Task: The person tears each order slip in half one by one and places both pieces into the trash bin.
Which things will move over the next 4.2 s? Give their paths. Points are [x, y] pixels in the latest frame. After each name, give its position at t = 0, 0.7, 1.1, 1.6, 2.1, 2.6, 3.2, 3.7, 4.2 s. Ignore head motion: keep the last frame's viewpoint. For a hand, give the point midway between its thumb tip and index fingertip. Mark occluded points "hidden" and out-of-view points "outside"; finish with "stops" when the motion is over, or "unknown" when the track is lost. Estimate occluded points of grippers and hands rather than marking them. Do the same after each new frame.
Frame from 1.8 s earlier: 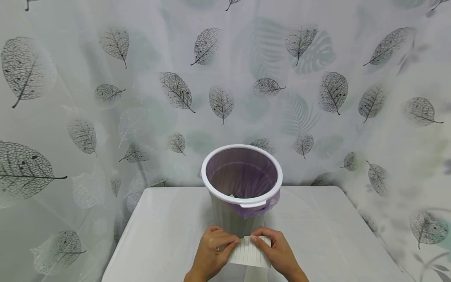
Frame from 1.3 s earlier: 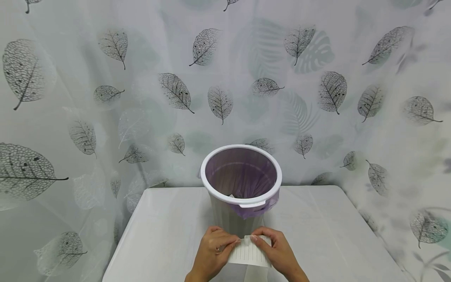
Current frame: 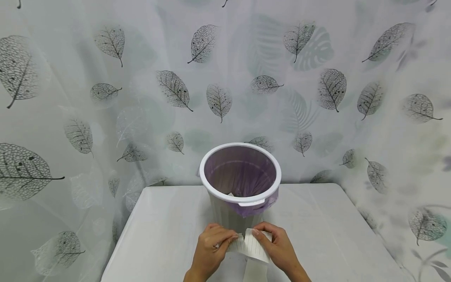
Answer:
lined white order slip: [252, 247] [262, 239] [265, 226] [265, 202] [262, 183] [257, 174] [250, 171] hidden hidden
torn half of lined order slip: hidden [229, 240] [225, 229] [219, 206] [220, 185] [222, 172] [229, 170] hidden hidden
left hand: [239, 236] [230, 231] [224, 219] [217, 197] [218, 176] [221, 163] [230, 163] [228, 169] [219, 181]
right hand: [254, 232] [262, 226] [266, 213] [267, 189] [265, 170] [260, 162] [251, 165] [253, 167] [275, 176]

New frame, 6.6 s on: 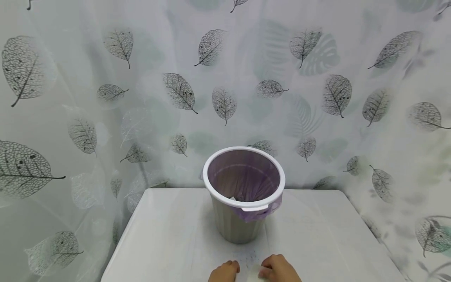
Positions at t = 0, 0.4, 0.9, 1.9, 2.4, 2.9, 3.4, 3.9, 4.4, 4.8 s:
plain white order slip: [255, 274] [255, 270] [249, 266] [246, 269] [247, 265] [249, 268] [249, 269] [252, 269] [251, 257] [250, 255]
left hand: [243, 280] [249, 269] [247, 259] [246, 256] [241, 249] [249, 255] [250, 257] [251, 254] [245, 247] [241, 245]
right hand: [262, 275] [262, 266] [258, 255] [250, 256] [252, 252] [252, 254] [251, 256] [252, 252] [256, 246] [258, 243]

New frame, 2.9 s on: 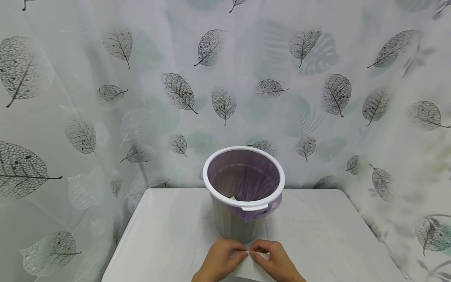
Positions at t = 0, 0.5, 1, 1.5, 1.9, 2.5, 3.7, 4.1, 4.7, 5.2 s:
plain white order slip: [249, 267] [249, 269] [252, 268] [251, 257] [250, 255] [251, 249] [255, 245] [257, 244] [257, 243] [264, 241]
left hand: [249, 254] [250, 256] [250, 253] [245, 247] [241, 244] [239, 242] [236, 237] [234, 237] [233, 237] [227, 233]
right hand: [252, 254] [251, 255] [252, 251] [256, 245] [258, 242] [259, 239] [262, 236] [264, 234] [264, 233] [268, 230]

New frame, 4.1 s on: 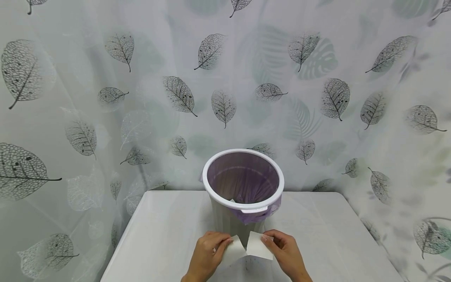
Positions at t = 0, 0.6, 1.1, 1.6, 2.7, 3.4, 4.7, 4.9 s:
plain white order slip: [256, 247] [257, 246] [263, 244] [267, 232] [259, 198] [253, 171] hidden hidden
torn half of plain order slip: hidden hidden [227, 249] [224, 238] [218, 206] [214, 176] [220, 176] [217, 177]
left hand: [234, 240] [232, 239] [227, 235] [222, 225] [215, 194] [211, 166] [220, 166] [217, 167]
right hand: [263, 237] [264, 236] [268, 233] [273, 222] [267, 189] [260, 165] [256, 168] [257, 169]

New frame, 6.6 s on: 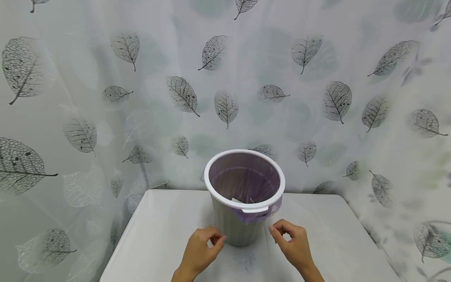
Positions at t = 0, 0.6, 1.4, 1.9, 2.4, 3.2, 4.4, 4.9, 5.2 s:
lined white order slip: hidden hidden hidden hidden [247, 277] [253, 269] [242, 265] [244, 260] [245, 257]
left hand: [226, 241] [235, 264] [239, 280] [241, 281] [244, 277] [241, 275] [243, 252] stops
right hand: [273, 231] [260, 262] unknown

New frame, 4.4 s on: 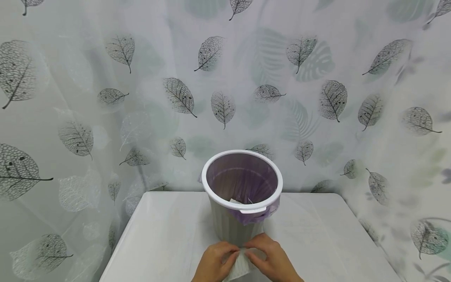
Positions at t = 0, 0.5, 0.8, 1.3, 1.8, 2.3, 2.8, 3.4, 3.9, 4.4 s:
lined white order slip: [240, 266] [242, 260] [244, 257] [247, 255] [248, 259] [247, 261] [248, 266] [248, 261] stops
right hand: [246, 251] [249, 249] [254, 245] [254, 246] [250, 248] [248, 251] [247, 252] [250, 248] [252, 244] [252, 242]

